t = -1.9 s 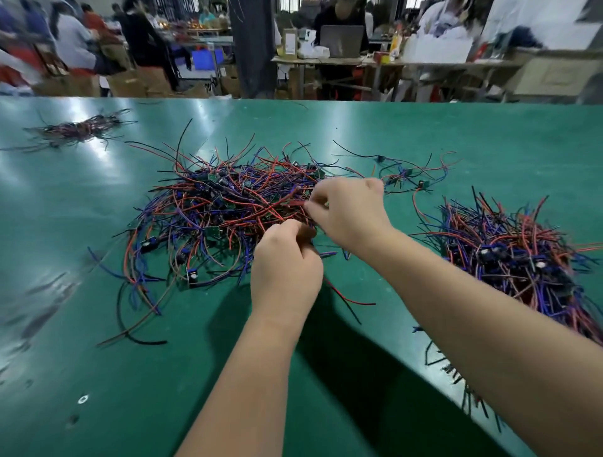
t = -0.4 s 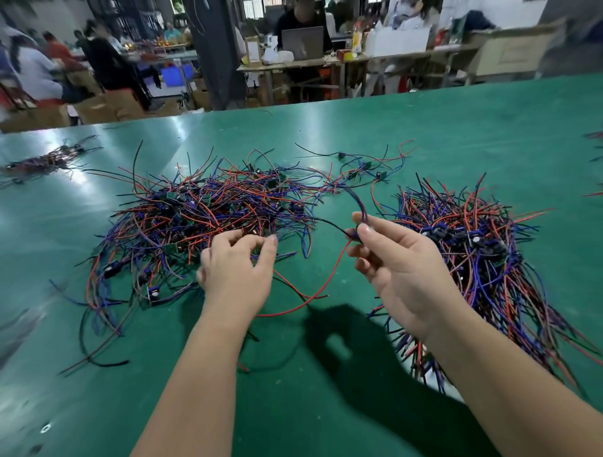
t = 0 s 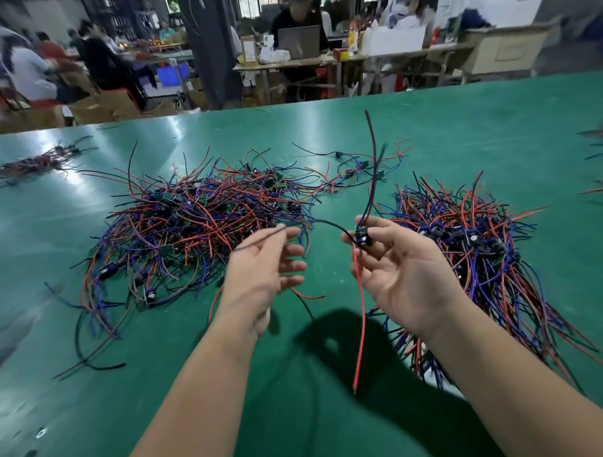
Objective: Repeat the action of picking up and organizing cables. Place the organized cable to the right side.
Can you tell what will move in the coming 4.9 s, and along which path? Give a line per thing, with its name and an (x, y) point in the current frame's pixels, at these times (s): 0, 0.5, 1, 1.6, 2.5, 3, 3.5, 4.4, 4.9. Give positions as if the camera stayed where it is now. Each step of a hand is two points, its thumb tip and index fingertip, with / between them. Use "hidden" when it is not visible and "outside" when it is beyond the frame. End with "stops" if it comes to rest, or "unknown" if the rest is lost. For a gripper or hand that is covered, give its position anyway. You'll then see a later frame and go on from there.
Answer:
small circuit board with red, black and blue wires: (363, 236) (347, 269) (378, 300) (321, 237) (367, 246) (378, 330) (352, 289) (353, 123) (354, 135)
small circuit board with red, black and blue wires: hidden (228, 272) (228, 272) (228, 272) (228, 272) (228, 272) (228, 272) (228, 272) (263, 269)
left hand: (286, 226)/(302, 232) (365, 270)/(367, 274) (390, 311)/(388, 320) (323, 233)/(342, 232) (350, 260)/(363, 235) (378, 330)/(380, 326) (356, 279)/(360, 280) (302, 249)/(310, 242) (279, 262)/(282, 244)
right hand: (363, 232)/(358, 222) (340, 252)/(348, 253) (407, 197)/(415, 198) (354, 253)/(355, 237) (372, 223)/(364, 222) (406, 196)/(396, 203) (438, 179)/(422, 179) (359, 137)/(363, 131) (345, 171)/(344, 128)

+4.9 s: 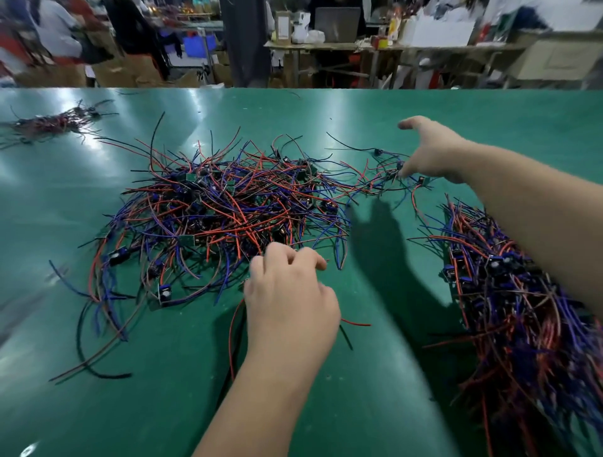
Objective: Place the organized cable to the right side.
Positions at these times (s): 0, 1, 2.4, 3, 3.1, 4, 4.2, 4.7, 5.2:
small circuit board with red, black and blue wires: (429, 138) (419, 170) stops
small circuit board with red, black and blue wires: (302, 282) (413, 293) (412, 272) (488, 276) (484, 289) (396, 295) (425, 283) (552, 264) hidden
left hand: (318, 275)/(323, 254) (412, 318)/(416, 295) (418, 286)/(423, 263) (404, 306)/(459, 296) (417, 292)/(444, 282) (410, 282)/(410, 292) (416, 276)/(443, 289) (328, 289)/(310, 266) (453, 325)/(458, 306)
right hand: (395, 174)/(399, 123) (413, 275)/(404, 272) (485, 259)/(483, 234) (495, 249)/(461, 257) (497, 264)/(453, 268) (461, 268)/(460, 246) (416, 291)/(416, 273) (537, 251)/(537, 220) (462, 260)/(430, 259)

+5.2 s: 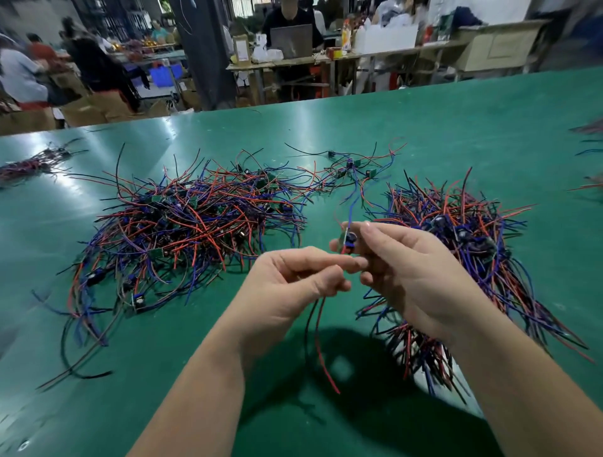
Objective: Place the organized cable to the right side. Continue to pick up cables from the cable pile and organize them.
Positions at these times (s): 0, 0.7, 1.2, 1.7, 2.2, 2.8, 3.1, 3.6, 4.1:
small circuit board with red, black and blue wires: (349, 242) (355, 278) (371, 353) (311, 241) (365, 284) (332, 266) (344, 260) (430, 220) hidden
left hand: (352, 278)/(356, 264) (373, 285)/(354, 270) (382, 335)/(400, 345) (347, 261)/(309, 243) (377, 290)/(366, 282) (347, 267)/(330, 264) (336, 257)/(344, 264) (244, 268)/(237, 261) (219, 250)/(234, 246)
right hand: (358, 229)/(339, 232) (351, 263)/(347, 260) (413, 197)/(411, 213) (355, 253)/(333, 245) (363, 251)/(356, 253) (411, 204)/(424, 186) (340, 274)/(335, 249) (425, 216)/(423, 189) (397, 230)/(383, 220)

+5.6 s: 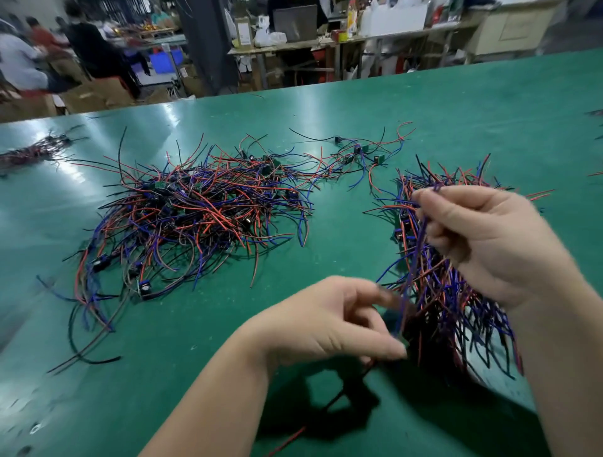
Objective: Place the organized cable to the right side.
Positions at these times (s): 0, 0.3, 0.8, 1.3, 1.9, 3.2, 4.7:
small circuit board with red, black and blue wires: (394, 341) (408, 330) (338, 201) (391, 243) (377, 297) (423, 210) hidden
left hand: (397, 352)/(412, 311) (407, 321)/(430, 307) (331, 239)/(328, 200) (372, 252)/(382, 248) (389, 320)/(377, 324) (249, 210)/(245, 190) (288, 264)/(280, 260)
right hand: (424, 201)/(413, 202) (487, 167)/(488, 163) (383, 261)/(360, 225) (397, 232)/(385, 236) (509, 164)/(519, 160) (418, 206)/(404, 200) (383, 227)/(380, 212)

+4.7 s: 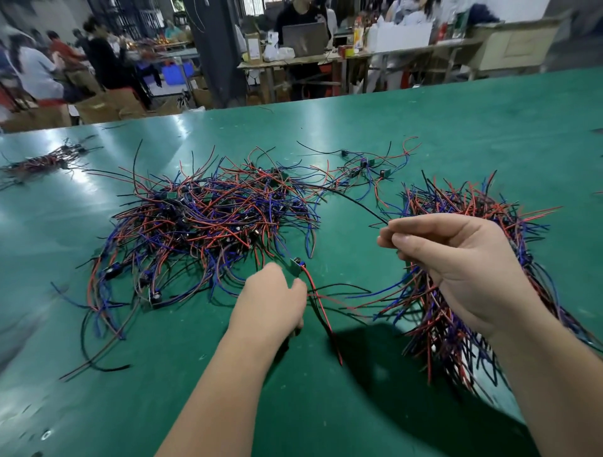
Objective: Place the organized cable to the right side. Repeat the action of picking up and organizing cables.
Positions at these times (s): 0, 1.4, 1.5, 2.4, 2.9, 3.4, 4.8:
small circuit board with red, black and blue wires: (297, 267) (286, 219) (286, 218) (390, 322) (397, 336) (308, 221) (359, 367)
left hand: (296, 276)/(288, 272) (278, 208)/(303, 213) (279, 210)/(305, 216) (401, 302)/(419, 336) (413, 336)/(418, 344) (331, 226)/(304, 218) (378, 367)/(369, 352)
right hand: (392, 244)/(390, 230) (337, 251)/(332, 237) (340, 254)/(333, 248) (411, 207)/(410, 209) (439, 195)/(431, 203) (448, 197)/(442, 211) (453, 188)/(455, 195)

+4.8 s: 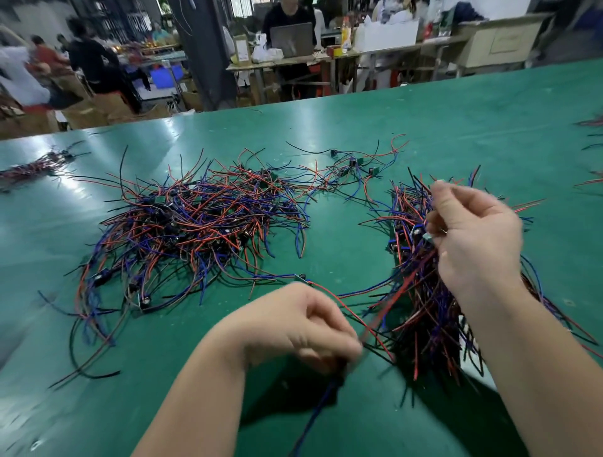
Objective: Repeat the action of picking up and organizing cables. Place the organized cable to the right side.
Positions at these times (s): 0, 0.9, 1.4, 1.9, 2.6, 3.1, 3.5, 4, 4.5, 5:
small circuit board with red, black and blue wires: (347, 363) (442, 221) hidden hidden hidden hidden hidden hidden hidden hidden
small circuit board with red, black and blue wires: hidden (297, 281) (295, 242) (341, 271) (351, 285) (285, 234) (367, 250) (368, 340) (346, 270) (444, 219)
left hand: (365, 361)/(356, 348) (316, 279)/(301, 269) (291, 226)/(286, 201) (344, 267)/(339, 237) (366, 277)/(372, 270) (306, 228)/(279, 227) (346, 268)/(358, 246) (384, 350)/(363, 325) (344, 263)/(339, 278) (266, 268)/(251, 245)
right hand: (434, 183)/(436, 191) (442, 207)/(433, 211) (388, 219)/(376, 213) (346, 258)/(336, 259) (446, 186)/(447, 186) (337, 271)/(318, 260) (371, 229)/(366, 228) (412, 191)/(417, 198) (333, 291)/(322, 255) (432, 227)/(442, 201)

